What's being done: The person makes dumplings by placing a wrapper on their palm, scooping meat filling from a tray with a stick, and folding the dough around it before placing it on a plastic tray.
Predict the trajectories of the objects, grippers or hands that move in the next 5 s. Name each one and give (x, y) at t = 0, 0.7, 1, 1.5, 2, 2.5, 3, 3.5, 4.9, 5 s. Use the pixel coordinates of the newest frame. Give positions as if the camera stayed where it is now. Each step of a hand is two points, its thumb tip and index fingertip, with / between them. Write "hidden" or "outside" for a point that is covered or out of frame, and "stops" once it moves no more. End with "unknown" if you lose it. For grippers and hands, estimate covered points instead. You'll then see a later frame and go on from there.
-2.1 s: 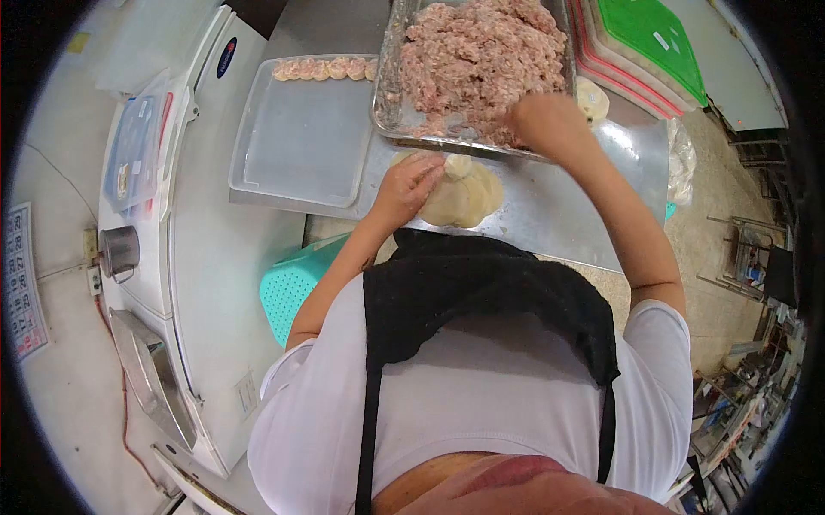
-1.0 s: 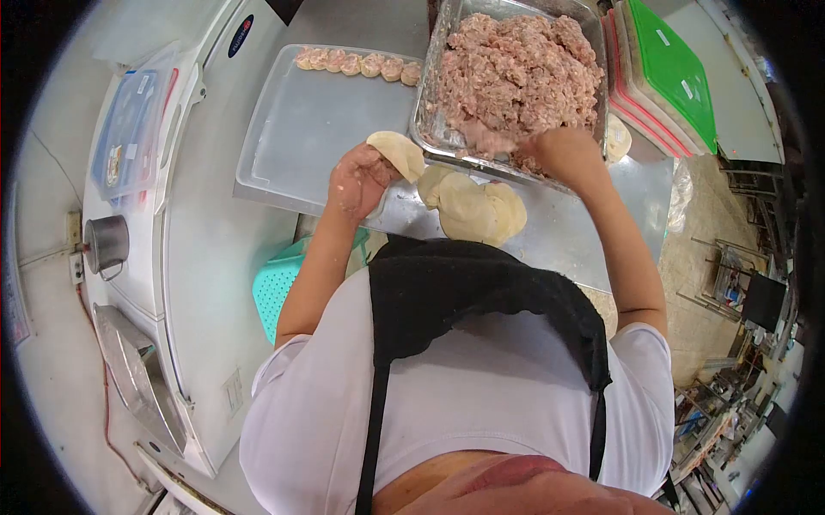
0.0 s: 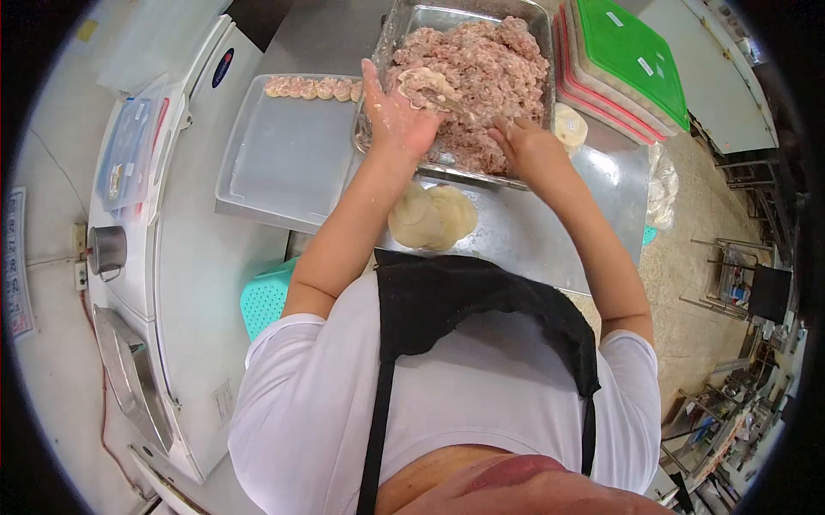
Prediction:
flat filling stick: (467, 113) (517, 112) (500, 94) (493, 112) (449, 96) (443, 105) (496, 137) (463, 102) (436, 121) (432, 121)
round dumpling wrapper / dumpling: (425, 90) (466, 98) (447, 88) (448, 108) (379, 85) (416, 89) (454, 116) (384, 97) (248, 80) (248, 79)
left hand: (361, 59)/(424, 57) (493, 110)/(502, 75) (479, 109)/(465, 94) (472, 127)/(475, 78) (395, 103)/(400, 66) (436, 106)/(437, 78) (479, 142)/(482, 97) (419, 120)/(410, 86) (258, 89)/(252, 77) (257, 89)/(252, 75)
right hand: (499, 125)/(506, 119) (555, 125)/(543, 116) (536, 109)/(531, 94) (536, 139)/(528, 125) (491, 122)/(491, 109) (481, 130)/(479, 108) (532, 165)/(521, 147) (505, 125)/(495, 111) (440, 131)/(435, 131) (436, 133)/(431, 131)

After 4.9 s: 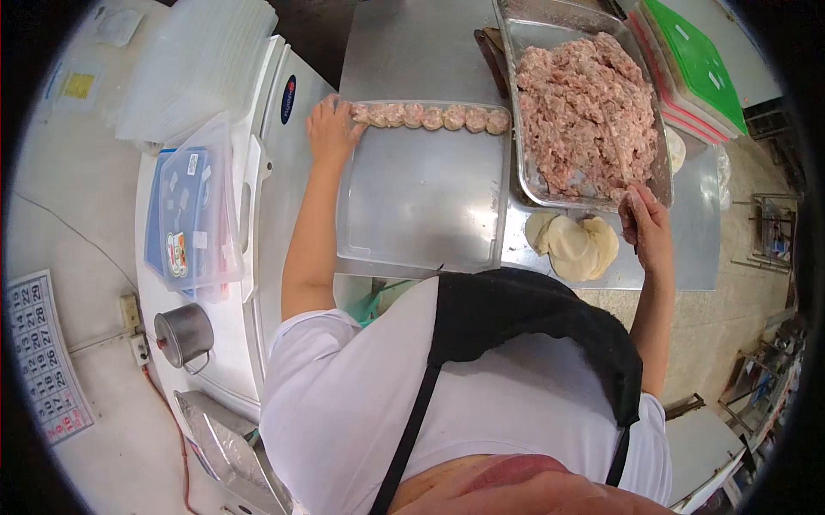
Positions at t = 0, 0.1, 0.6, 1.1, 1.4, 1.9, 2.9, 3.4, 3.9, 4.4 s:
flat filling stick: (623, 174) (622, 174) (590, 150) (584, 164) (581, 172) (575, 185) (594, 155) (640, 161) (690, 167) (651, 145)
round dumpling wrapper / dumpling: hidden hidden hidden (590, 245) (589, 241) (544, 212) (569, 161) (603, 138) (668, 149) (607, 134)
left hand: (361, 121)/(351, 108) (361, 123)/(352, 105) (564, 164)/(577, 137) (592, 249)/(593, 236) (589, 245)/(588, 235) (533, 193)/(539, 182) (541, 128)/(564, 121) (570, 106)/(592, 102) (676, 153)/(666, 101) (631, 140)/(604, 118)
right hand: (632, 186)/(618, 181) (632, 189)/(619, 183) (623, 155)/(628, 154) (623, 164)/(624, 164) (608, 157)/(608, 156) (606, 183)/(609, 181) (619, 171)/(607, 170) (664, 181)/(663, 169) (708, 173)/(694, 167) (676, 159)/(668, 144)

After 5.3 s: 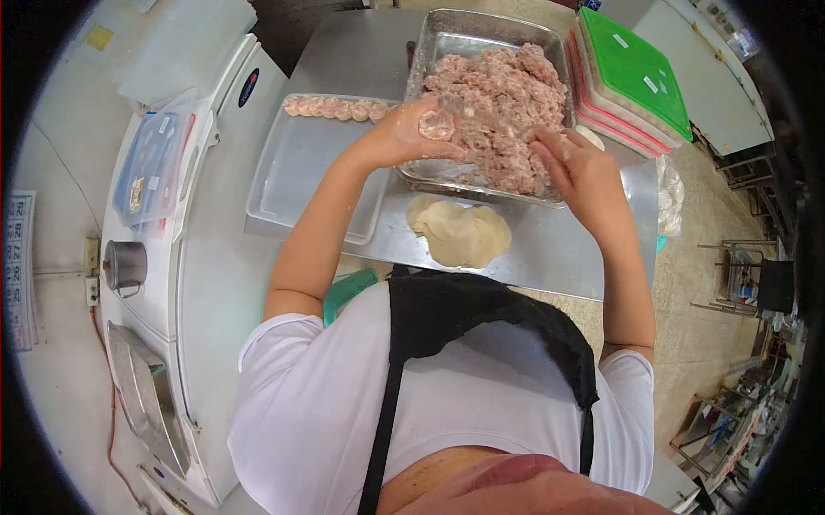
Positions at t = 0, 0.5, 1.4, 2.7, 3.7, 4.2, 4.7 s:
flat filling stick: (499, 126) (550, 177) hidden hidden hidden hidden hidden
round dumpling wrapper / dumpling: (436, 125) (348, 131) hidden hidden hidden hidden (390, 127)
round dumpling wrapper / dumpling: hidden hidden hidden (542, 162) (597, 167) (582, 174) (459, 155)
left hand: (468, 147)/(456, 116) (352, 142)/(349, 123) (404, 146)/(399, 116) (531, 154)/(525, 152) (587, 173)/(596, 164) (580, 171)/(583, 173) (461, 143)/(459, 140)
right hand: (534, 151)/(533, 133) (558, 199)/(554, 194) unknown

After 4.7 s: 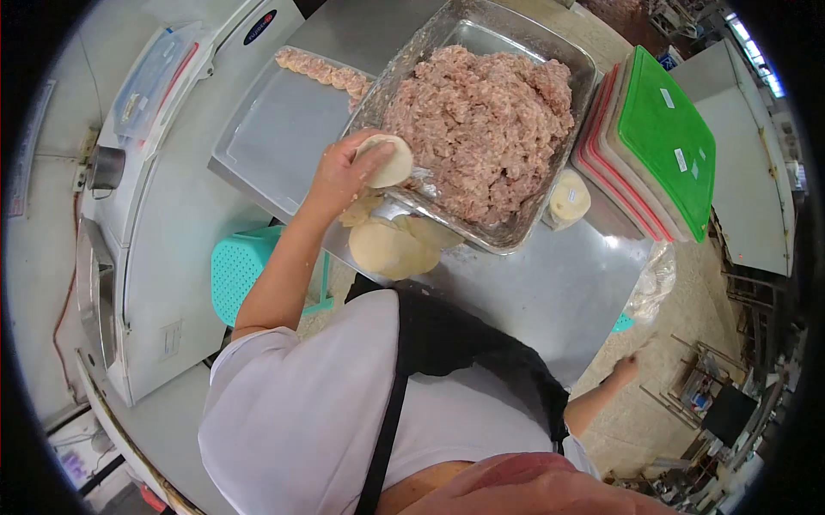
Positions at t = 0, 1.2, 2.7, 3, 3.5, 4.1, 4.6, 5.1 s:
flat filling stick: hidden hidden (391, 161) (396, 171) (429, 159) (427, 151) (470, 156) (442, 177)
round dumpling wrapper / dumpling: (385, 161) (434, 233) (282, 154) (301, 146) (333, 109) (404, 110) (415, 101) (415, 129)
left hand: (390, 148)/(394, 144) (421, 243)/(433, 238) (274, 137)/(301, 121) (294, 137)/(310, 126) (326, 86)/(342, 84) (362, 63)/(410, 69) (395, 66)/(440, 70) (418, 158)/(443, 124)

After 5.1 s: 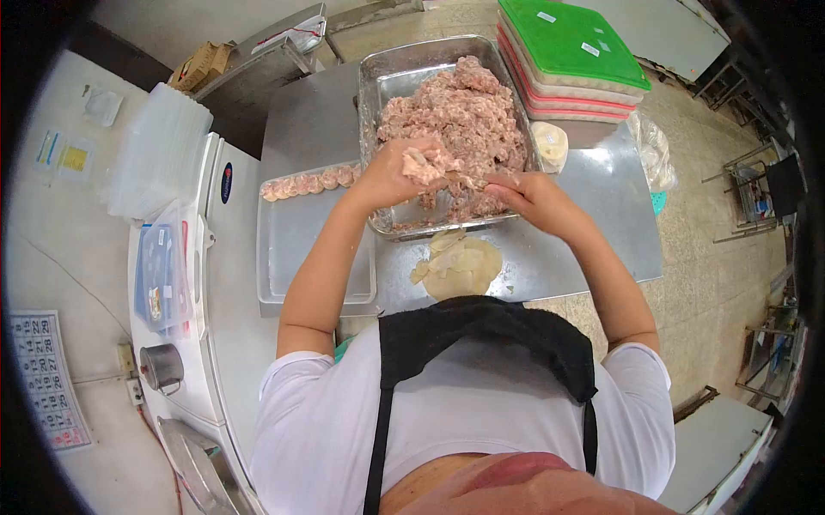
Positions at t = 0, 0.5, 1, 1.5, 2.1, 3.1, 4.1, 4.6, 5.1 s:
flat filling stick: (467, 183) (484, 175) (492, 156) (520, 169) (492, 185) (516, 200) (489, 202) (476, 204) (412, 223)
round dumpling wrapper / dumpling: (424, 166) (421, 150) (442, 156) (474, 176) (445, 185) (344, 187) stops
round dumpling wrapper / dumpling: hidden hidden hidden hidden hidden (433, 242) (450, 238) (409, 262) (388, 259)
left hand: (442, 183)/(438, 150) (437, 167)/(433, 136) (467, 175)/(456, 153) (499, 185)/(488, 154) (480, 202)/(465, 174) (348, 192)/(322, 162) (445, 246)/(448, 237) (409, 248)/(401, 248) (379, 252)/(387, 242)
right hand: (495, 186)/(490, 176) (518, 179)/(521, 181) (521, 176)/(515, 166) (561, 175)/(547, 167) (535, 183)/(528, 169) (526, 226)/(519, 232) (494, 202)/(498, 201) (506, 199)/(512, 200) (434, 221)/(443, 219)

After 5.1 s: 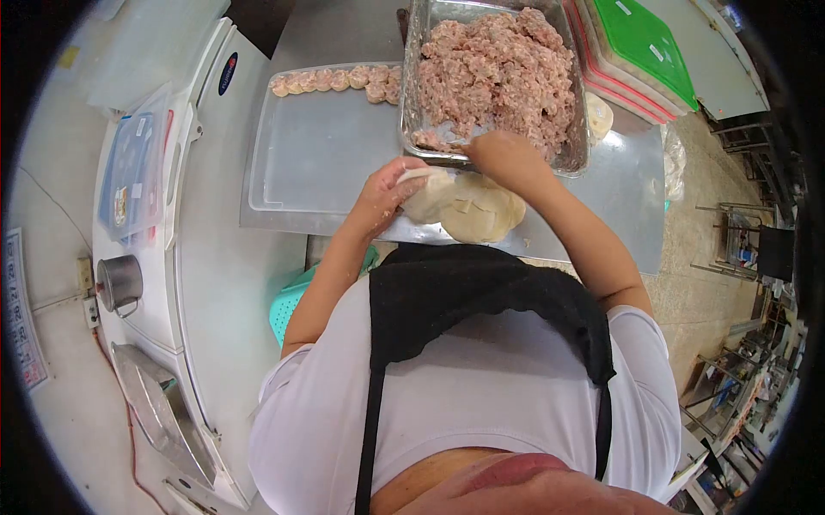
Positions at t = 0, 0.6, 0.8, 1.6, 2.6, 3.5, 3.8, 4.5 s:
flat filling stick: (451, 147) (521, 110) (541, 108) (581, 121) (576, 113) (526, 162) (547, 158) hidden
round dumpling wrapper / dumpling: (420, 178) (466, 86) (501, 79) (577, 115) (526, 109) (333, 109) (351, 89) (378, 87)
left hand: (416, 167)/(423, 159) (421, 55)/(466, 47) (449, 46)/(489, 42) (585, 131)/(588, 109) (544, 134)/(532, 101) (342, 120)/(335, 96) (358, 95)/(346, 62) (487, 191)/(485, 177)
right hand: (477, 150)/(485, 151) (554, 130)/(553, 121) (577, 129)/(576, 121) (616, 140)/(601, 131) (612, 134)/(604, 120) (532, 176)/(532, 169) (555, 184)/(547, 186) (588, 144)/(589, 147)

